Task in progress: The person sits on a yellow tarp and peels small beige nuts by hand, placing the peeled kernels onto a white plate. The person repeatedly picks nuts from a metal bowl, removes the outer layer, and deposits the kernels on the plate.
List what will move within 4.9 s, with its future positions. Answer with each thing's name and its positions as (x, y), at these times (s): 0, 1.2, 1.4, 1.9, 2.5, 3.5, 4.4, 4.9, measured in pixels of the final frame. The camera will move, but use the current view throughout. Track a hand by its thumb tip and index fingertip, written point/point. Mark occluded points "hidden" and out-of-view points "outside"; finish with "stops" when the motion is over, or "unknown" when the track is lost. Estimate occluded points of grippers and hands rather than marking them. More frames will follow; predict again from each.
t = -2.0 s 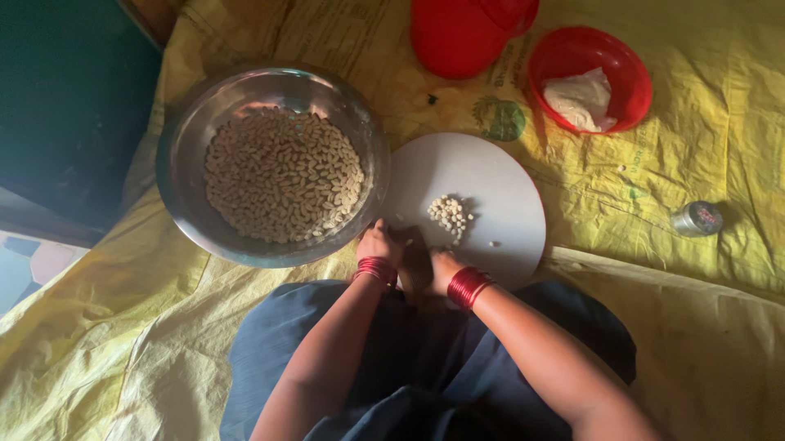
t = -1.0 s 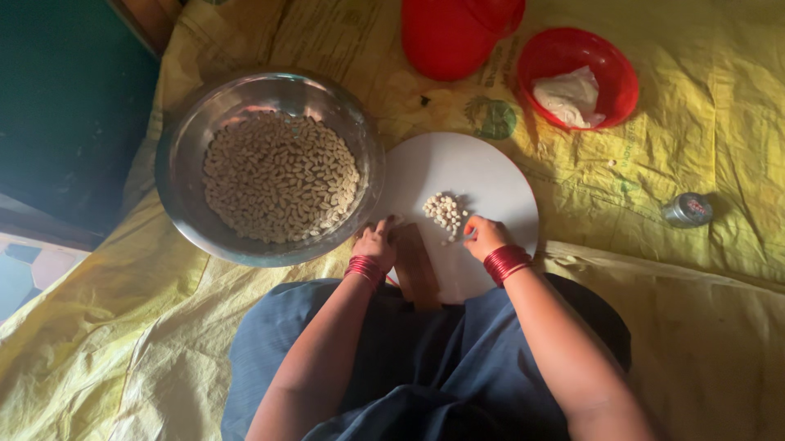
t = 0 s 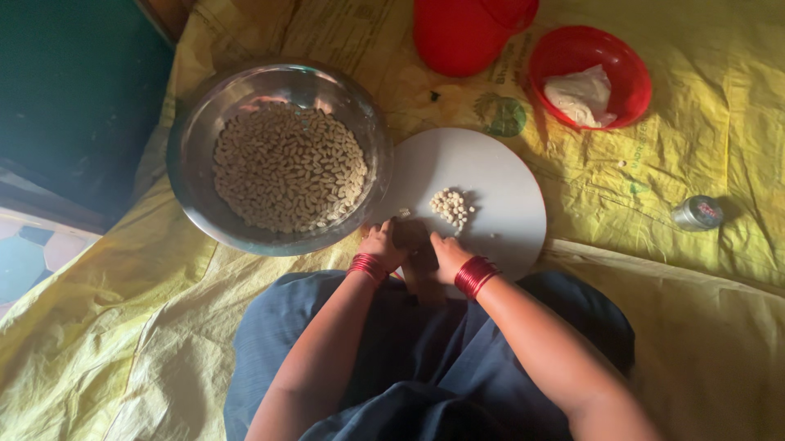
left hand: (414, 251)/(391, 219) (414, 244)/(394, 226) (408, 234)/(395, 225) (400, 237)/(388, 228) (400, 241)/(389, 228) (416, 253)/(391, 225) (397, 225)/(390, 227) (391, 220)/(387, 225)
right hand: (425, 274)/(433, 241) (424, 289)/(436, 251) (422, 289)/(432, 254) (443, 261)/(444, 250) (447, 238)/(445, 233) (431, 287)/(434, 245) (421, 299)/(413, 262) (421, 295)/(424, 251)

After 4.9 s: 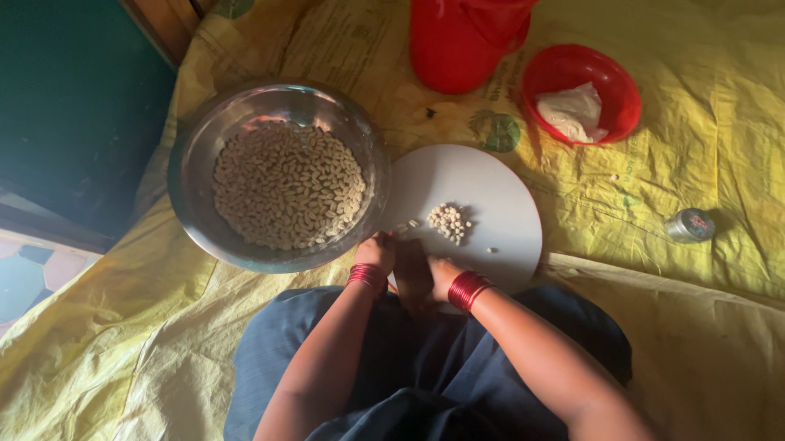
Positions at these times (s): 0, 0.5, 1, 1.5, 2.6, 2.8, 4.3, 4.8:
left hand: (392, 232)/(388, 237) (401, 252)/(398, 236) (400, 256)/(393, 239) (398, 247)/(397, 237) (406, 252)/(391, 241) (401, 235)/(390, 236) (399, 254)/(390, 239) (403, 251)/(390, 239)
right hand: (423, 306)/(424, 263) (444, 261)/(450, 253) (450, 240)/(455, 237) (411, 264)/(412, 253) (421, 301)/(432, 251) (419, 300)/(429, 254) (451, 252)/(452, 249) (414, 280)/(423, 245)

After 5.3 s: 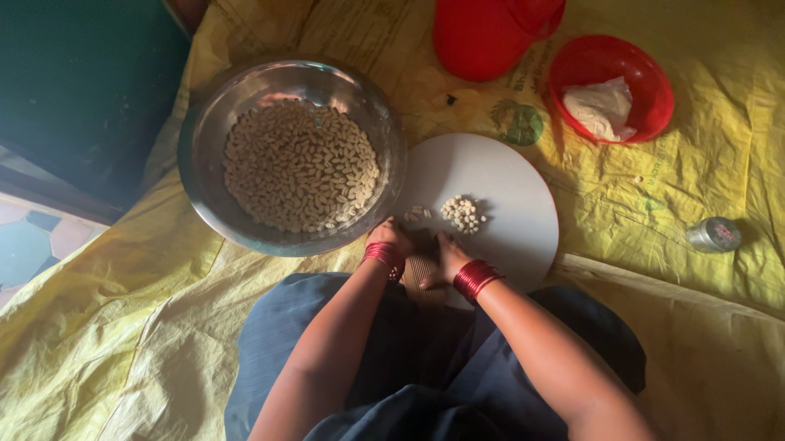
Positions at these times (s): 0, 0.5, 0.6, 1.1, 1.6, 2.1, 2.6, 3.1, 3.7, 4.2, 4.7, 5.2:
small bunch of ridged beige pieces: (418, 214) (418, 214) (418, 214) (418, 214) (418, 214) (418, 214) (410, 215) (426, 201) (411, 210) (409, 201) (373, 196) hidden
left hand: (409, 242)/(396, 223) (405, 225)/(400, 223) (393, 219)/(392, 218) (335, 207)/(333, 207) (311, 198)/(312, 199) (300, 207)/(292, 195) (291, 199)/(294, 197) (288, 197)/(299, 200) (287, 197)/(298, 199) (325, 214)/(330, 216) (311, 205)/(317, 213) (318, 204)/(321, 213)
right hand: (425, 287)/(440, 235) (422, 281)/(433, 229) (421, 268)/(421, 242) (424, 251)/(418, 229) (424, 254)/(420, 227) (433, 222)/(424, 210) (420, 222)/(406, 220) (431, 201)/(431, 196) (396, 219)/(405, 207) (410, 203)/(413, 200) (372, 208)/(368, 202) (378, 203)/(366, 204)

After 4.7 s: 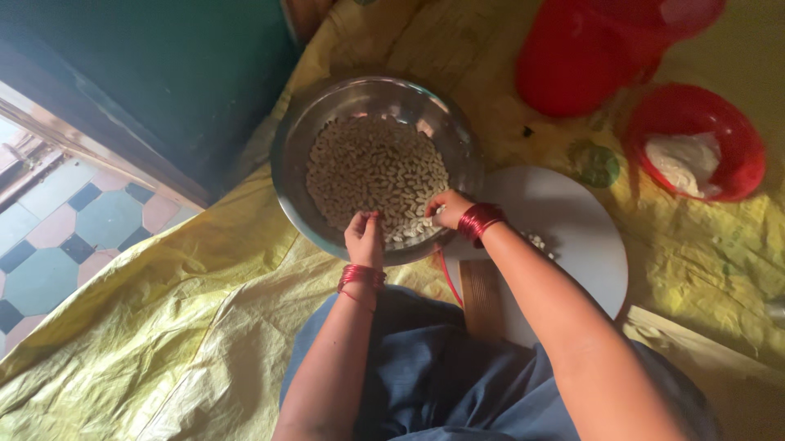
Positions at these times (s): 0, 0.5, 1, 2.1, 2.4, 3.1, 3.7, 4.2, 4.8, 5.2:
left hand: (374, 212)/(379, 220) (382, 212)/(383, 221) (384, 213)/(382, 213) (382, 218)/(379, 213) (385, 220)/(381, 214) (385, 219)/(380, 213) (408, 225)/(405, 216) (400, 220)/(396, 216) (409, 225)/(404, 217) (394, 218)/(387, 211)
right hand: (431, 223)/(428, 216) (435, 218)/(424, 218) (421, 214)/(418, 214) (415, 231)/(411, 225) (413, 238)/(409, 231) (418, 226)/(412, 221) (417, 215)/(412, 206) (419, 213)/(415, 206) (416, 214)/(415, 207) (415, 230)/(414, 227)

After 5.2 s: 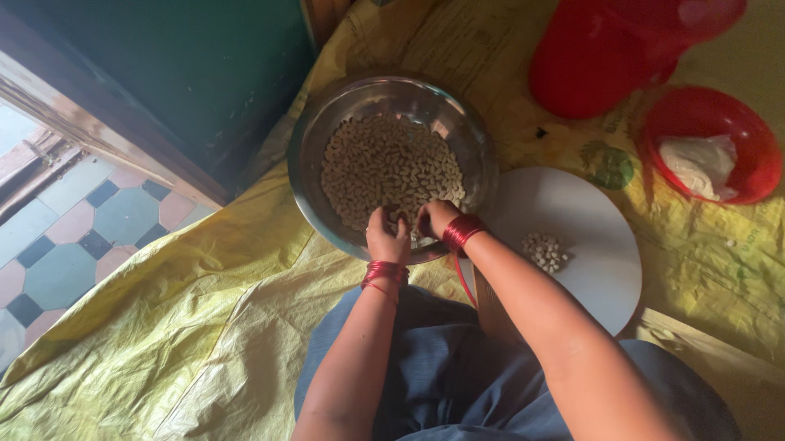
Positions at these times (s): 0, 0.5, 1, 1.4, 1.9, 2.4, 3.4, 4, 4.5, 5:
left hand: (402, 216)/(394, 209) (399, 215)/(392, 208) (396, 216)/(389, 206) (422, 222)/(418, 210) (425, 226)/(413, 217) (427, 232)/(424, 215) (405, 213)/(398, 208) (418, 214)/(408, 216) (455, 215)/(450, 209) (491, 270)/(492, 268)
right hand: (422, 229)/(421, 226) (421, 221)/(418, 221) (413, 216)/(412, 218) (426, 204)/(421, 208) (454, 219)/(443, 220) (420, 203)/(416, 214) (443, 218)/(426, 215) (533, 290)/(526, 286) (502, 298)/(497, 292) (508, 291)/(500, 266)

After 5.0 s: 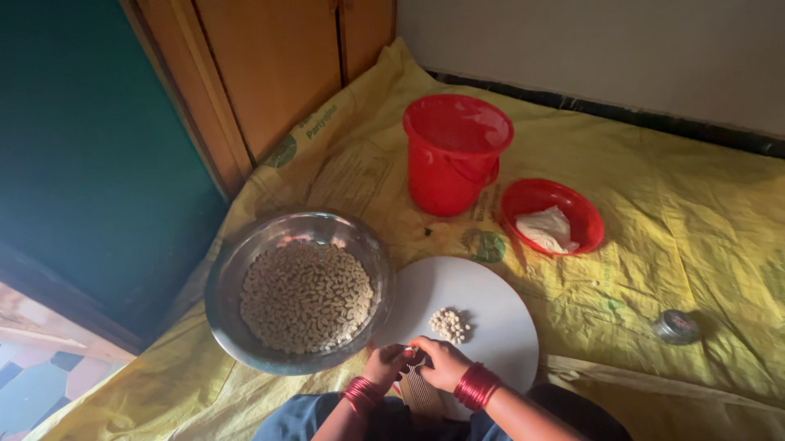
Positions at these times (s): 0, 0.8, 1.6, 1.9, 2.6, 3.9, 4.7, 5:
left hand: (409, 354)/(412, 352) (409, 358)/(409, 369) (408, 352)/(408, 362) (414, 357)/(413, 369) (406, 349)/(407, 362) (399, 345)/(405, 349) (397, 345)/(404, 354) (405, 353)/(407, 359)
right hand: (422, 368)/(410, 347) (415, 364)/(417, 357) (416, 358)/(414, 349) (419, 362)/(416, 357) (412, 353)/(414, 345) (407, 348)/(406, 332) (404, 353)/(403, 338) (408, 359)/(406, 344)

